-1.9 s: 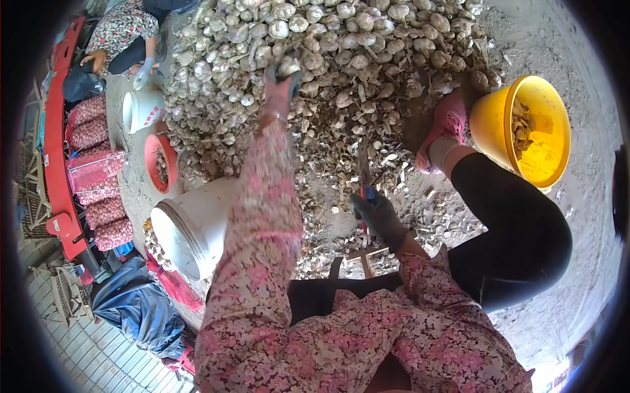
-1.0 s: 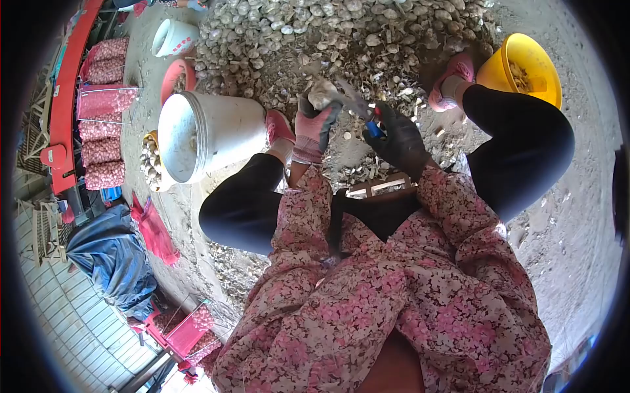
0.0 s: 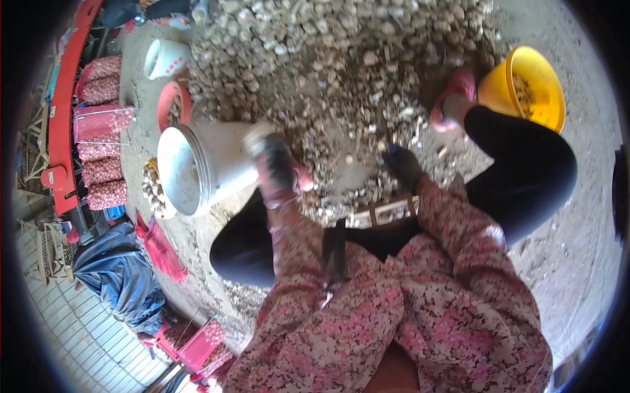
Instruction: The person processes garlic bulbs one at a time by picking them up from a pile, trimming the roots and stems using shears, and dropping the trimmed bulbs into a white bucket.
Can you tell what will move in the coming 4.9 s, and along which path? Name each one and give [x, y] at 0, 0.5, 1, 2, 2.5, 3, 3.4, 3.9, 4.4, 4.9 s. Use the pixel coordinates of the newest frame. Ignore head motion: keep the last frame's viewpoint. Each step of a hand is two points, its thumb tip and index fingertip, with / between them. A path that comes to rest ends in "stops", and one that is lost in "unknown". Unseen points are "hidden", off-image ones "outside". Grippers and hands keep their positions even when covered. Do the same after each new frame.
shears with red and blue handles: [390, 148] [396, 122] [399, 115] [380, 150] [390, 149] [404, 134] [408, 127] [407, 112] [395, 135] [393, 147]
garlic bulb: hidden hidden [347, 16] [349, 131] [348, 126] [338, 118] hidden hidden hidden hidden
garlic bulb: hidden hidden hidden hidden hidden hidden hidden [382, 59] [374, 118] [342, 130]
left hand: [265, 150]/[266, 134] [321, 45]/[317, 39] [351, 23]/[349, 8] [356, 139]/[354, 125] [345, 135]/[351, 123] [341, 124]/[343, 112] [372, 74]/[367, 64] [385, 63]/[379, 60] [378, 107]/[383, 101] [345, 143]/[333, 121]
right hand: [383, 154]/[387, 159] [383, 126]/[383, 134] [387, 118]/[386, 124] [384, 159]/[390, 153] [380, 167]/[391, 152] [392, 140]/[390, 149] [397, 122]/[391, 130] [396, 115]/[401, 122] [388, 150]/[396, 142] [383, 165]/[393, 147]

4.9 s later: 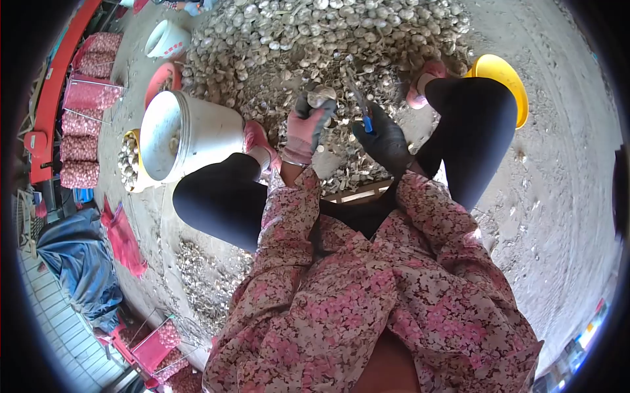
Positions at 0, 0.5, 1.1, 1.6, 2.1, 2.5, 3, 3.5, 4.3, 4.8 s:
shears with red and blue handles: [364, 112] [354, 126] [377, 146] [382, 102] [398, 80] [390, 56] [391, 72] [424, 77] [379, 81] [378, 94]
small wooden stool: [358, 193] [358, 193] [358, 193] [358, 193] [371, 195] [387, 146] [392, 154] stops
garlic bulb: [321, 97] [329, 114] [249, 103] hidden hidden hidden hidden hidden hidden hidden
garlic bulb: hidden hidden hidden hidden hidden hidden [363, 52] [369, 55] [351, 71] [349, 87]
left hand: [322, 107]/[315, 90] [335, 126]/[324, 105] [263, 115]/[249, 98] [261, 115]/[251, 110] [392, 208]/[402, 207] [421, 151]/[430, 145] [341, 36]/[369, 50] [350, 55]/[357, 54] [366, 77]/[348, 65] [362, 92]/[346, 85]
right hand: [354, 126]/[363, 115] [362, 136]/[365, 114] [380, 155]/[387, 155] [382, 112]/[389, 113] [409, 89]/[415, 89] [382, 61]/[393, 68] [393, 82]/[398, 75] [417, 86]/[418, 83] [388, 95]/[391, 70] [389, 101]/[388, 94]

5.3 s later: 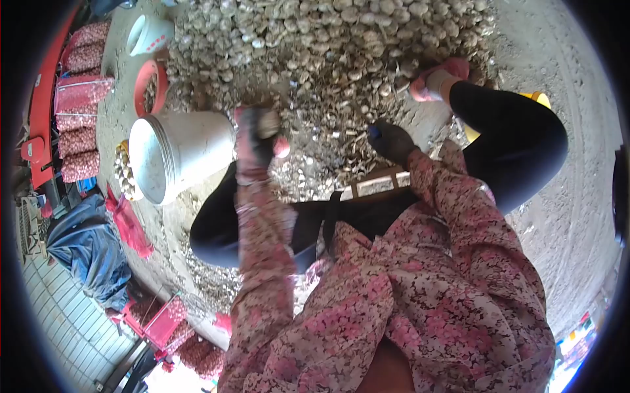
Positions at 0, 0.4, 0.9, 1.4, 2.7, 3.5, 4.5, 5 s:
shears with red and blue handles: [373, 129] [384, 110] [407, 91] [376, 90] [356, 136] [377, 102] [378, 84] [367, 111]
garlic bulb: [267, 124] [132, 163] hidden hidden hidden hidden hidden hidden
garlic bulb: hidden hidden [410, 69] [351, 62] [326, 127] [154, 164] hidden hidden
garlic bulb: hidden hidden hidden hidden hidden hidden [339, 56] [339, 86]
left hand: [278, 126]/[264, 106] [125, 167]/[123, 175] [147, 163]/[138, 162] [259, 79]/[290, 84] [346, 137]/[315, 116] [210, 114]/[199, 110] [358, 58]/[339, 50] [317, 99]/[323, 99]
right hand: [370, 133]/[375, 131] [375, 118]/[379, 123] [398, 94]/[405, 108] [371, 105]/[375, 95] [364, 146]/[367, 136] [373, 102]/[369, 116] [382, 96]/[398, 80] [365, 126]/[373, 114]

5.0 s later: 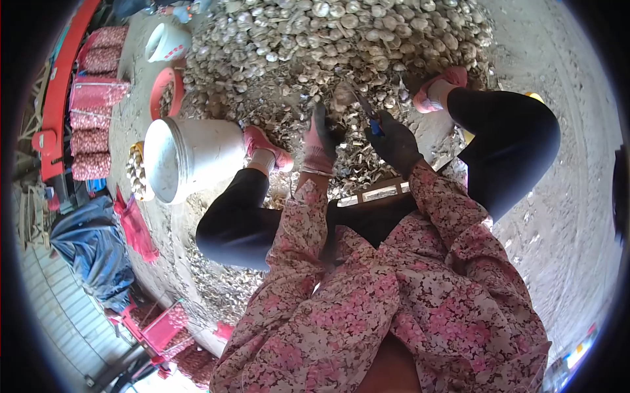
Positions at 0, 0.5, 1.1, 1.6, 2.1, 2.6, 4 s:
shears with red and blue handles: [370, 117] [361, 129] [356, 134] [375, 132] [367, 121] [379, 104] [367, 125]
garlic bulb: [345, 94] [337, 112] [327, 121] [325, 121] hidden hidden hidden
garlic bulb: hidden hidden hidden hidden hidden [306, 37] [305, 111]
left hand: [325, 106]/[330, 106] [327, 110]/[347, 112] [333, 131]/[317, 112] [324, 133]/[320, 115] [262, 96]/[260, 95] [317, 35]/[304, 38] [300, 107]/[305, 97]
right hand: [369, 131]/[376, 120] [365, 137]/[372, 122] [364, 149]/[369, 117] [378, 141]/[382, 139] [362, 133]/[369, 134] [368, 114]/[375, 119] [358, 139]/[365, 135]

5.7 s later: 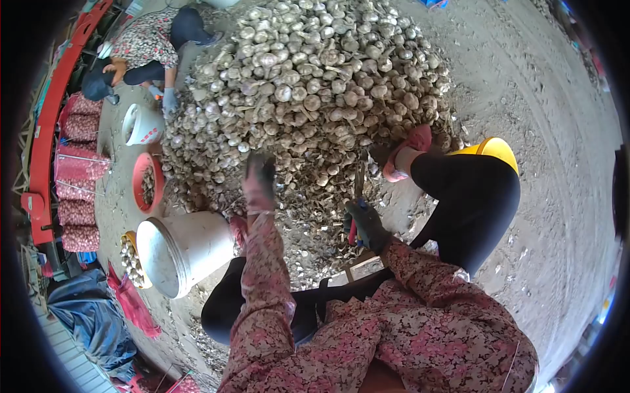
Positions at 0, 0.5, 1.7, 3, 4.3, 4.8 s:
shears with red and blue handles: [358, 196] [367, 188] [330, 239] [346, 197] [330, 230] [329, 231]
garlic bulb: hidden [340, 86] [301, 229] hidden hidden hidden
left hand: [260, 161]/[257, 154] [355, 104]/[338, 91] [285, 233]/[296, 214] [272, 153]/[267, 147] [284, 212]/[298, 199] [309, 226]/[294, 211]
right hand: [347, 203]/[348, 210] [354, 193]/[357, 198] [335, 253]/[339, 228] [337, 202]/[336, 209] [333, 242]/[338, 233] [336, 243]/[339, 219]

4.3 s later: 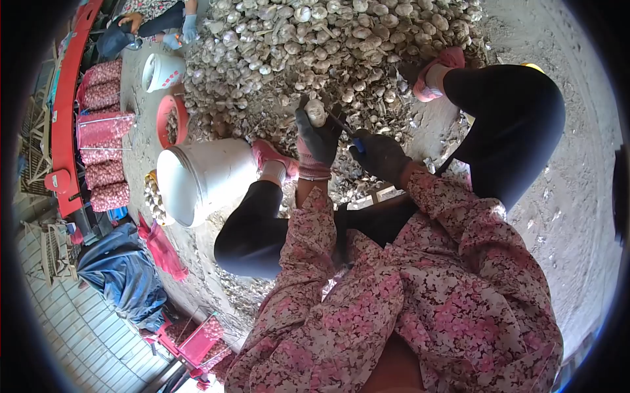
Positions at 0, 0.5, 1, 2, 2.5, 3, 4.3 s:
shears with red and blue handles: [350, 136] [349, 136] [363, 128] [368, 108] [354, 125] [362, 129] [351, 134]
garlic bulb: [315, 112] [318, 127] [182, 176] hidden hidden hidden hidden
garlic bulb: hidden hidden hidden [302, 75] [320, 104] [334, 108] [324, 124]
left hand: [297, 110]/[313, 99] [329, 133]/[312, 118] [173, 174]/[173, 170] [303, 80]/[304, 81] [331, 119]/[331, 111] [341, 118]/[341, 110] [339, 133]/[319, 114]
right hand: [354, 149]/[360, 140] [357, 150]/[360, 123] [354, 138]/[360, 145] [358, 119]/[366, 112] [355, 143]/[363, 112] [365, 137]/[368, 127] [362, 148]/[367, 122]

